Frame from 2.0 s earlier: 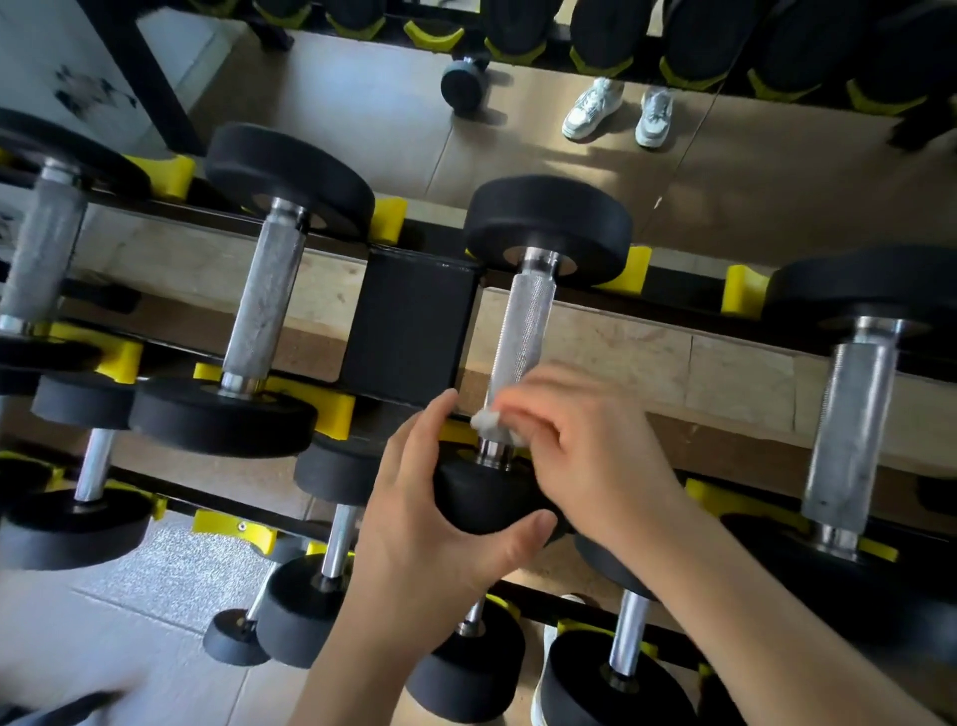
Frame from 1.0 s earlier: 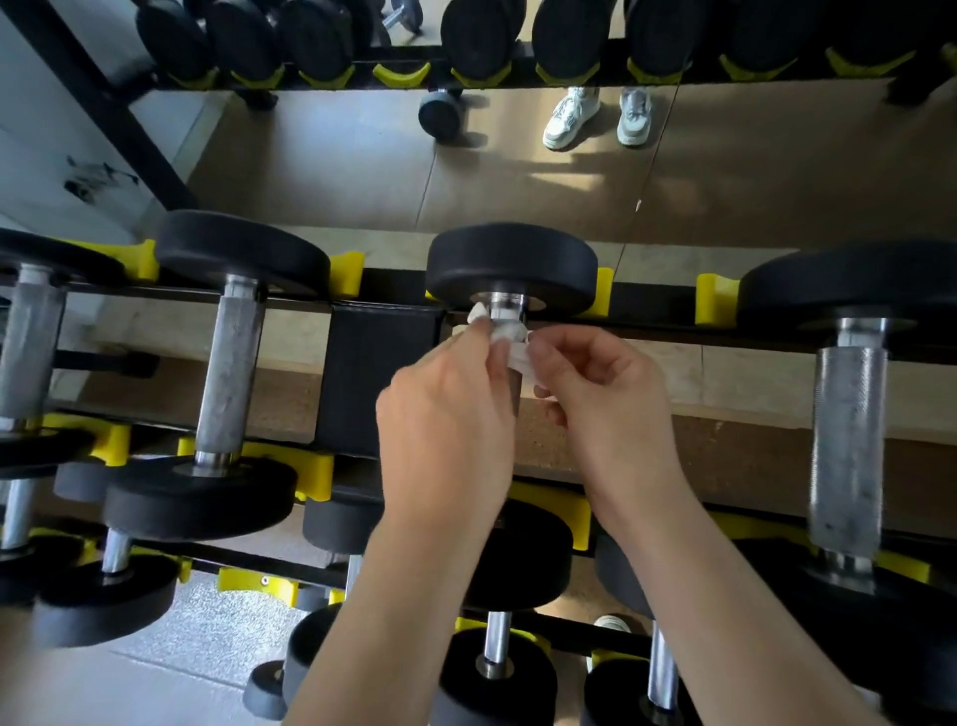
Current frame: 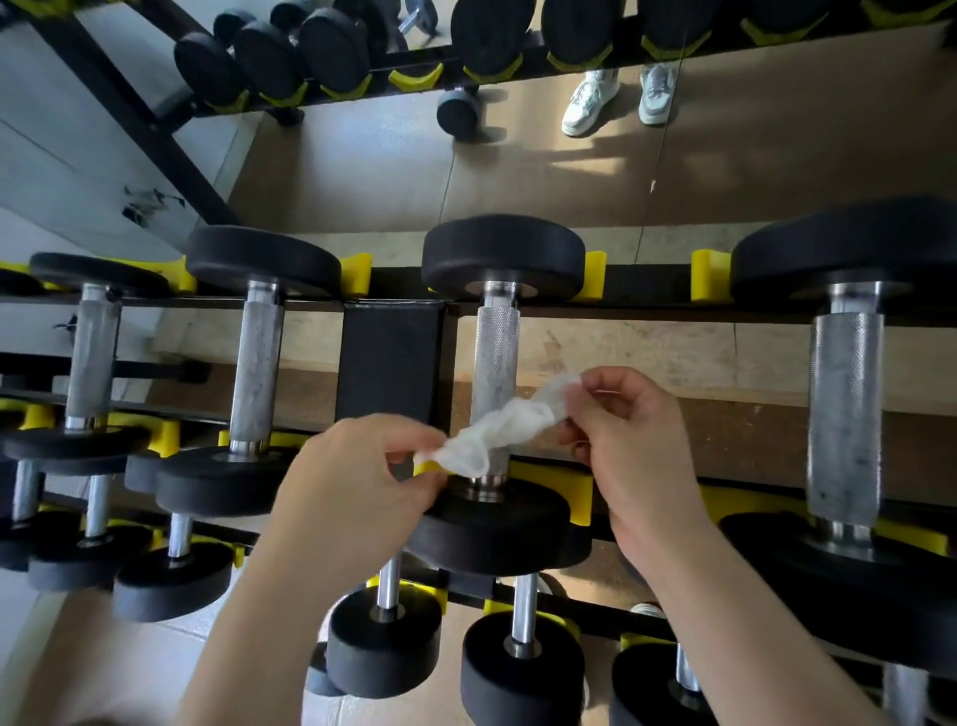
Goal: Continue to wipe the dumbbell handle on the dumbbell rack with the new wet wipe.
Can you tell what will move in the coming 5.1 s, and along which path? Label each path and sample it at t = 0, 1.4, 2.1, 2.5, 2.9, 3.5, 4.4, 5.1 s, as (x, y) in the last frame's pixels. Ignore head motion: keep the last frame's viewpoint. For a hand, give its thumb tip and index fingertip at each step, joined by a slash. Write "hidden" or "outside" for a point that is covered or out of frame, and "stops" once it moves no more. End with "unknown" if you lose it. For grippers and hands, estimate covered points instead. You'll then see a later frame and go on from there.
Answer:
white wet wipe: (505, 427) (506, 308) (491, 467) (487, 423) (481, 422) (486, 487) outside (883, 512)
left hand: (445, 459)/(464, 440) (482, 294)/(483, 291) (439, 493)/(474, 465) (433, 493)/(478, 472) (437, 497)/(486, 471) (523, 502)/(523, 428) outside outside/(921, 501)
right hand: (565, 387)/(564, 378) (521, 304)/(516, 291) (499, 479)/(465, 491) (511, 430)/(471, 427) (484, 427)/(462, 419) (496, 489)/(488, 502) outside (879, 526)/(849, 536)

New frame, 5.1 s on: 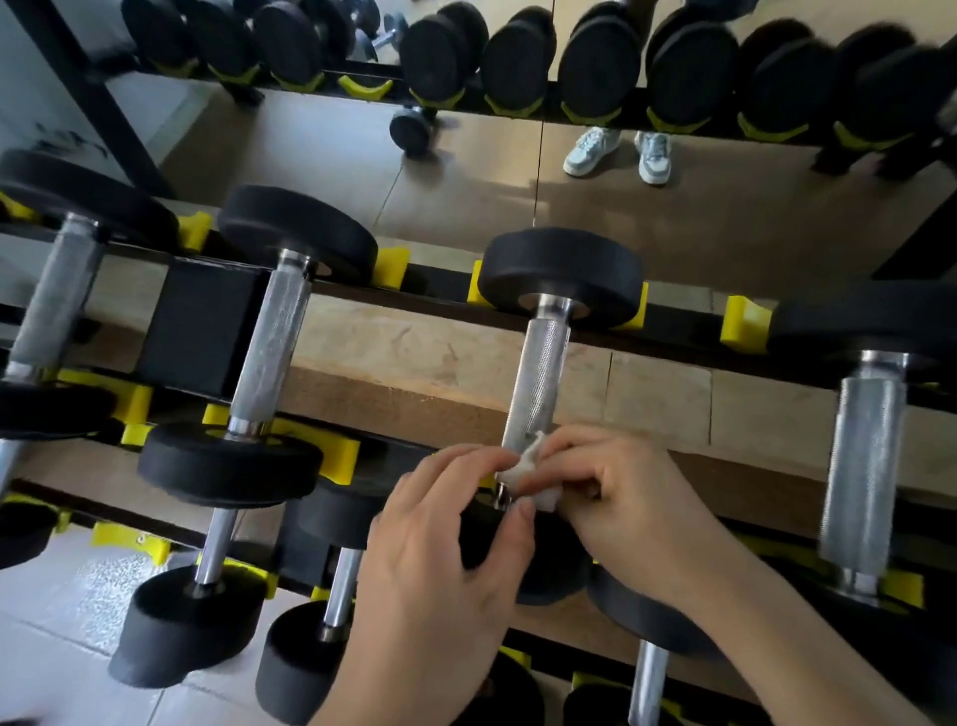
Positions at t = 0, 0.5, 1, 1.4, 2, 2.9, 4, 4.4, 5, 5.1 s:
white wet wipe: (531, 473) (552, 357) (544, 376) (530, 330) (529, 427) (525, 423) (520, 401) (503, 416) (493, 430) (485, 467)
left hand: (530, 503)/(526, 454) (573, 373)/(564, 353) (535, 348)/(537, 342) (529, 315)/(536, 300) (538, 425)/(548, 424) (533, 424)/(529, 415) (485, 497)/(511, 471) (485, 501)/(492, 462) (505, 538)/(501, 480) (507, 537)/(493, 477)
right hand: (532, 487)/(495, 486) (566, 358)/(556, 331) (573, 335)/(548, 366) (573, 364)/(568, 345) (536, 429)/(543, 370) (526, 446)/(544, 436) (541, 394)/(534, 388) (518, 395)/(502, 370) (522, 426)/(507, 440) (524, 479)/(501, 488)

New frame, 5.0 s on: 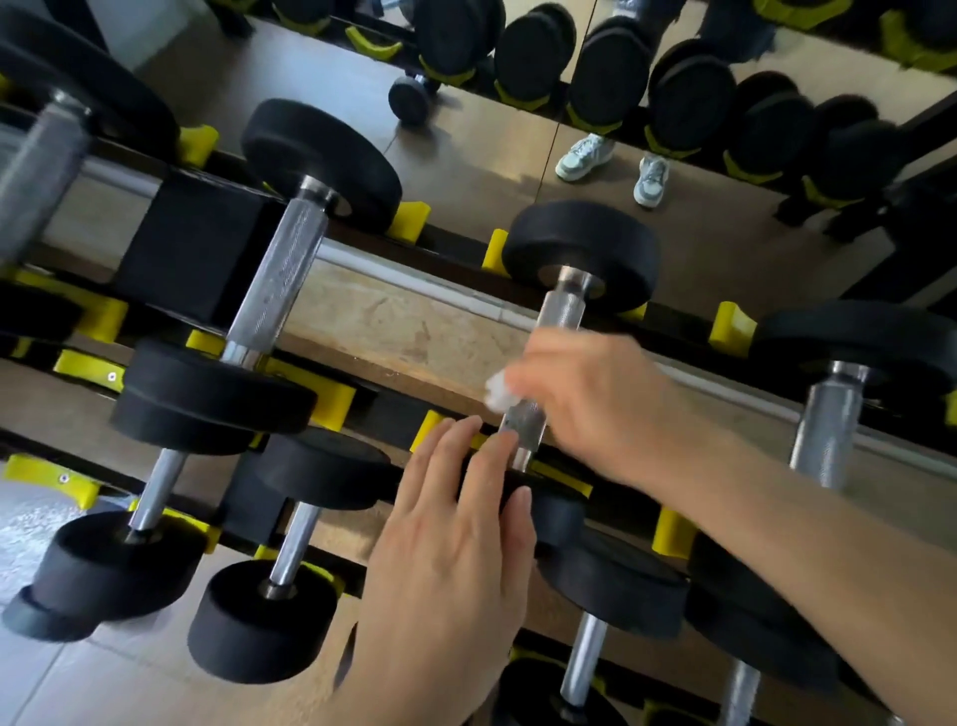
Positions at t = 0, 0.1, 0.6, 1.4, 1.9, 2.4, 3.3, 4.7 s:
white wet wipe: (502, 391) (490, 424) (555, 294) (582, 318) (563, 378) (503, 406) (541, 301) (592, 392)
left hand: (516, 485)/(509, 436) (519, 484)/(502, 432) (554, 395)/(550, 352) (562, 355)/(586, 328) (506, 430)/(531, 411) (509, 440)/(506, 392) (634, 557)/(510, 454) (509, 378)/(521, 379)
right hand: (531, 390)/(514, 401) (526, 440)/(504, 446) (601, 304)/(582, 283) (573, 346)/(580, 325) (568, 379)/(561, 366) (517, 416)/(506, 412) (575, 296)/(561, 292) (564, 383)/(579, 359)

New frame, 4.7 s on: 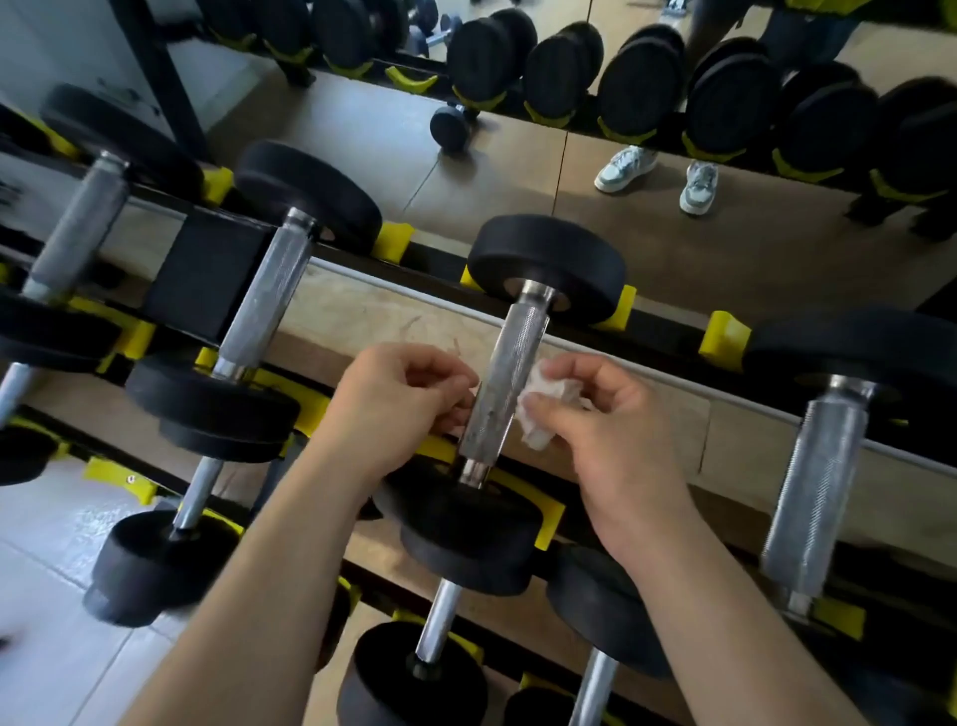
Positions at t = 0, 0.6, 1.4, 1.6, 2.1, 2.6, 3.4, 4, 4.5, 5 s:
white wet wipe: (546, 406) (498, 363) hidden hidden hidden hidden outside (877, 466) (845, 443) (868, 511)
left hand: (469, 391)/(480, 391) (450, 408)/(471, 369) unknown
right hand: (518, 396)/(531, 371) (497, 368)/(495, 350) unknown

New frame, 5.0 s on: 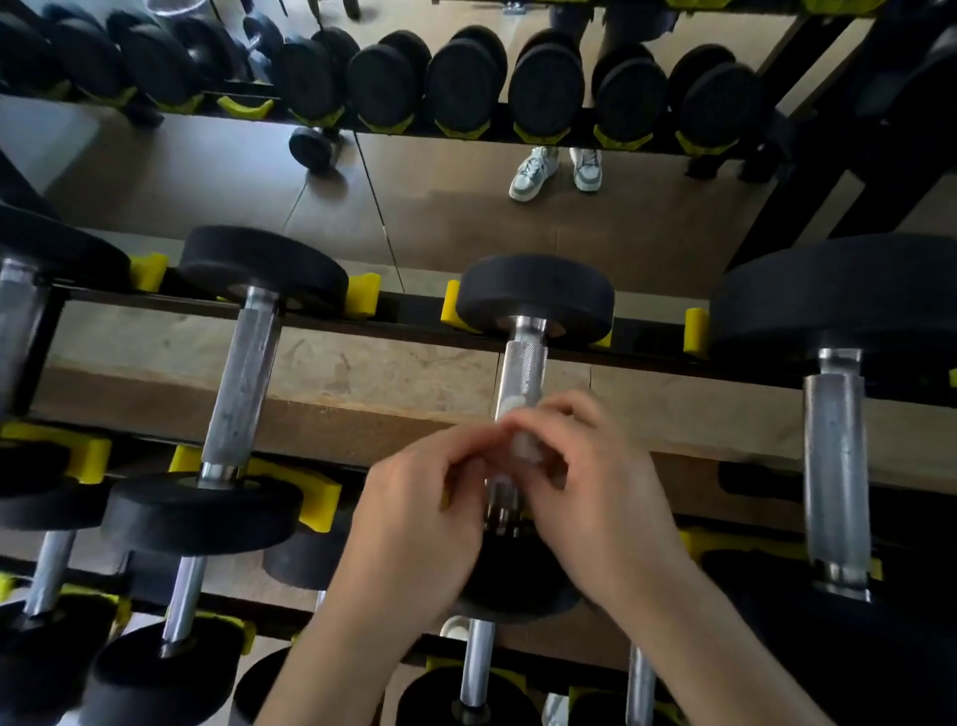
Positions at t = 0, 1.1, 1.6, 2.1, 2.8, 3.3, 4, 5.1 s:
white wet wipe: (517, 427) (485, 480) (499, 406) (493, 464) (509, 391) (522, 393) (534, 466) (541, 393)
left hand: (485, 460)/(532, 427) (559, 606)/(513, 520) (585, 590)/(455, 462) (523, 489)/(518, 448) (528, 363)/(518, 358) (531, 377)/(542, 360) (529, 464)/(576, 458) (496, 491)/(528, 502)
right hand: (502, 458)/(493, 418) (495, 490)/(478, 477) (511, 400)/(508, 383) (501, 467)/(490, 437) (497, 591)/(519, 513) (542, 599)/(537, 531) (542, 460)/(546, 413) (546, 377)/(541, 364)

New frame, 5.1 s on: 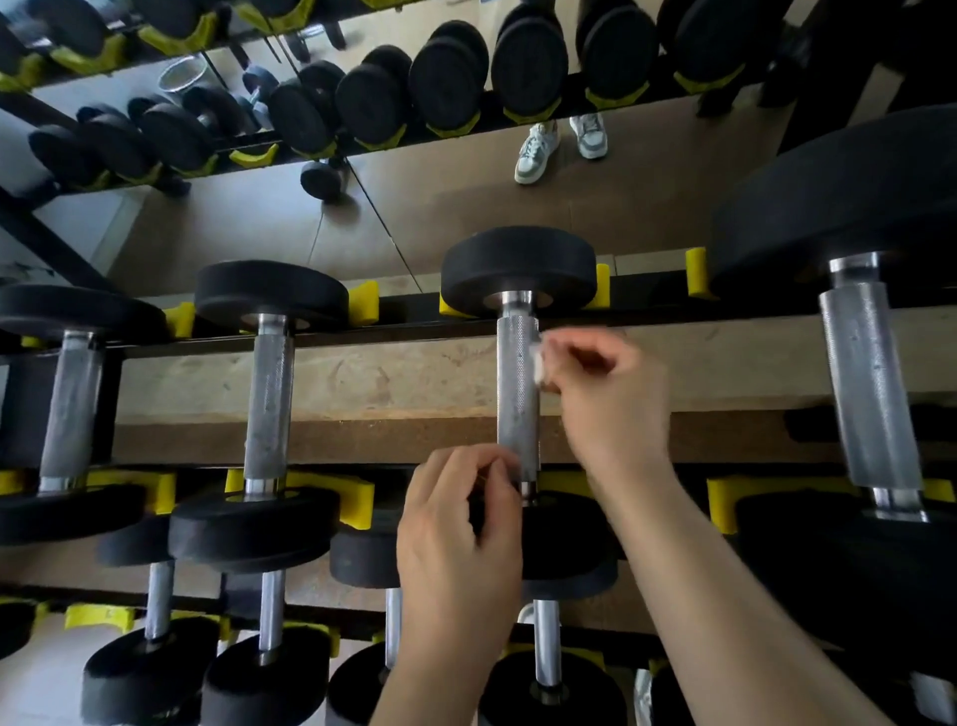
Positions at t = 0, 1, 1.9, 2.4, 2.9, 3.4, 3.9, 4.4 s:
white wet wipe: (540, 364) hidden (462, 340) (534, 332) (529, 425) (537, 474) hidden hidden
left hand: (502, 464)/(533, 469) (463, 483)/(461, 456) (480, 510)/(479, 487) (493, 513)/(492, 504) (498, 459)/(507, 420) (554, 503)/(532, 444) unknown
right hand: (542, 347)/(536, 335) (500, 490)/(481, 489) (501, 343)/(473, 334) (547, 329)/(540, 305) (530, 418)/(522, 405) (537, 449)/(530, 447) unknown

